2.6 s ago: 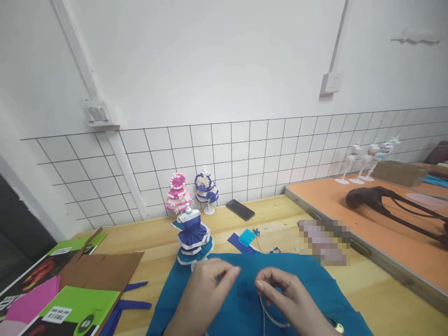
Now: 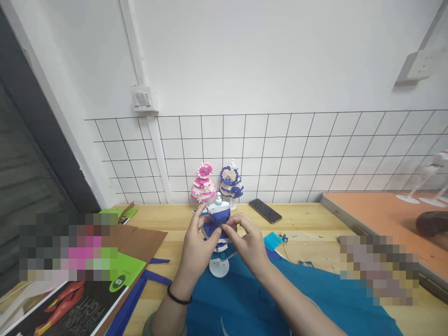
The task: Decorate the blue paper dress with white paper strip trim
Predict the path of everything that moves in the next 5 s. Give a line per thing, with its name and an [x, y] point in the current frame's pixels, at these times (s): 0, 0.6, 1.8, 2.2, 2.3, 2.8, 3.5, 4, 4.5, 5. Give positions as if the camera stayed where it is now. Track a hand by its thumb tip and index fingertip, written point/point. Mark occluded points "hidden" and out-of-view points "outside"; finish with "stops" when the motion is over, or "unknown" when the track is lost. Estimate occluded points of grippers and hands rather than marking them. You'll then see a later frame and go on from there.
blue tiered paper dress on mini mannequin: [219, 233] [220, 239] [223, 233] [224, 232] stops
small teal paper bow: hidden hidden hidden [281, 294] [280, 295] [277, 284] [264, 261] [258, 257] [244, 236] [228, 229]
left hand: [220, 226]/[207, 203] [220, 226]/[205, 204] [222, 225]/[207, 205] [221, 225]/[208, 206] [221, 226]/[211, 207] [218, 226]/[206, 207] [262, 263]/[261, 267] [259, 258]/[257, 259] [228, 231]/[221, 235] [224, 228]/[221, 213]
right hand: [226, 225]/[228, 231] [226, 226]/[226, 228] [278, 276]/[274, 281] [283, 303]/[283, 303] [286, 313]/[284, 308] [277, 289]/[281, 286] [269, 267]/[263, 244] [262, 254]/[259, 239] [248, 237]/[247, 223] [234, 227]/[239, 210]

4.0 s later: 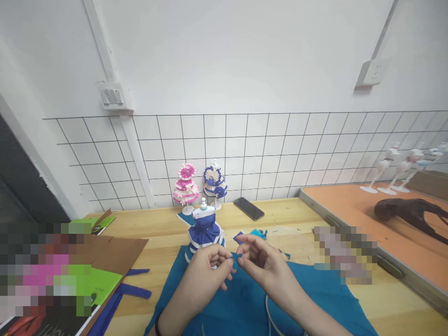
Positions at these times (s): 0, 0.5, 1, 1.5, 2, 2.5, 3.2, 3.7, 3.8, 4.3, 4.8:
small teal paper bow: [235, 259] [222, 238] [206, 233] [204, 233] [204, 234] [206, 232] hidden hidden hidden hidden hidden
left hand: [235, 260]/[234, 261] [204, 235]/[198, 240] [202, 232]/[199, 217] [201, 232]/[198, 217] [201, 232]/[197, 217] [200, 231]/[196, 215] [200, 231]/[198, 219] [195, 230]/[195, 213] [194, 230]/[196, 214] [198, 229]/[197, 215] [200, 230]/[199, 217]
right hand: [238, 255]/[236, 240] [224, 239]/[225, 225] [211, 230]/[217, 212] [209, 229]/[216, 209] [208, 228]/[215, 208] [214, 230]/[217, 211] [205, 203]/[196, 204] [207, 194]/[207, 202] [207, 194]/[208, 202] [208, 197]/[207, 207] [206, 202]/[201, 207]

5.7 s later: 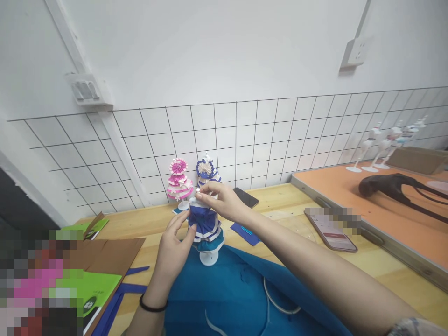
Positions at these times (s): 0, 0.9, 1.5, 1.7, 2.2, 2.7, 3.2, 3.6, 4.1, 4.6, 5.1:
white tape roll with loose strip: [282, 293] [282, 293] [282, 293] [282, 293] [278, 289] [279, 270] [279, 271] [280, 272] stops
left hand: [196, 224]/[192, 212] [183, 227]/[179, 216] [203, 239]/[205, 228] [244, 261]/[245, 262] [262, 321]/[267, 326] [275, 312]/[277, 315] [276, 312]/[280, 320] [280, 316]/[285, 320] [277, 318]/[278, 321] [282, 319]/[288, 308] [284, 319]/[287, 314]
right hand: [198, 195]/[198, 197] [254, 272]/[256, 282] [280, 298]/[279, 303] [277, 310]/[275, 317] [286, 304]/[282, 310] [295, 283]/[292, 288] [293, 310]/[285, 312] [293, 312]/[290, 322] [297, 307]/[294, 317] [296, 310]/[294, 319] [297, 308]/[290, 316]

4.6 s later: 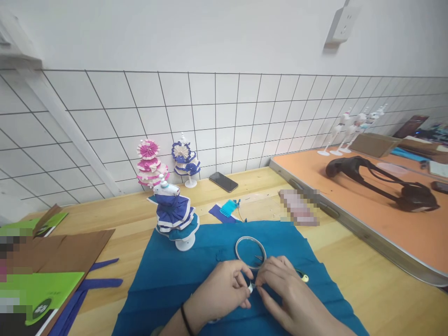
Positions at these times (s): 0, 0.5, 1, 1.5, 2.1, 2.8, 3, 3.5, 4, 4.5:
small thread snips with yellow end: [300, 275] [300, 275] [274, 265] [297, 262] [266, 285] [262, 285] [262, 284] [262, 284] [277, 282] [284, 286]
left hand: [249, 293]/[255, 283] [251, 295]/[254, 289] [251, 284]/[250, 280] [252, 282]/[248, 276] [253, 287]/[249, 276] [254, 290]/[251, 279] [254, 291]/[251, 279] [252, 292]/[250, 278] [249, 289]/[250, 270] [244, 283]/[247, 263]
right hand: [262, 285]/[259, 294] [263, 283]/[256, 292] [280, 270]/[276, 274] [308, 264]/[293, 262] [266, 288]/[264, 298] [261, 288]/[256, 293] [261, 287]/[257, 294] [262, 289]/[258, 292] [276, 287]/[270, 286] [285, 283]/[288, 295]

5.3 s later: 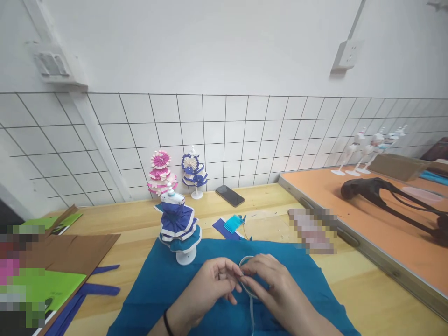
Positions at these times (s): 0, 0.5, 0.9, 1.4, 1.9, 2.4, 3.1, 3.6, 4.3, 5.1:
left hand: [240, 287]/[243, 278] [241, 277]/[243, 271] [243, 268]/[247, 288] [242, 267]/[249, 289] [241, 267]/[247, 293] [243, 268]/[247, 301] [243, 268]/[248, 307] [236, 261]/[252, 302] [233, 254]/[254, 296] [241, 265]/[245, 305]
right hand: [244, 278]/[241, 280] [251, 279]/[243, 280] [251, 287]/[238, 275] [250, 284]/[235, 267] [250, 286]/[234, 270] [241, 289]/[242, 300] [240, 287]/[243, 304] [240, 285]/[240, 294] [247, 273]/[245, 295] [247, 273]/[245, 283]

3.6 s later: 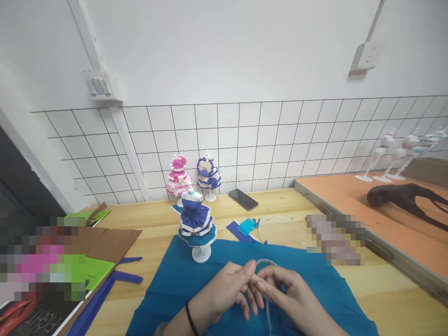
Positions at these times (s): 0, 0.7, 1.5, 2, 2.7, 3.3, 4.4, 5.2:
blue tiered paper dress on mini mannequin: [197, 224] [197, 224] [197, 224] [197, 224] [198, 235] [201, 249] [212, 255] [215, 256]
left hand: [252, 256]/[269, 299] [250, 250]/[271, 294] [258, 261]/[262, 301] [189, 206]/[182, 190] [193, 191]/[194, 190] [197, 195]/[201, 195] [211, 202]/[214, 203] [212, 202]/[215, 203]
right hand: [256, 281]/[256, 291] [263, 268]/[262, 291] [264, 270]/[262, 281] [259, 272]/[261, 288] [254, 273]/[255, 282] [228, 240]/[230, 246] [216, 237]/[216, 243] [216, 237]/[217, 242]

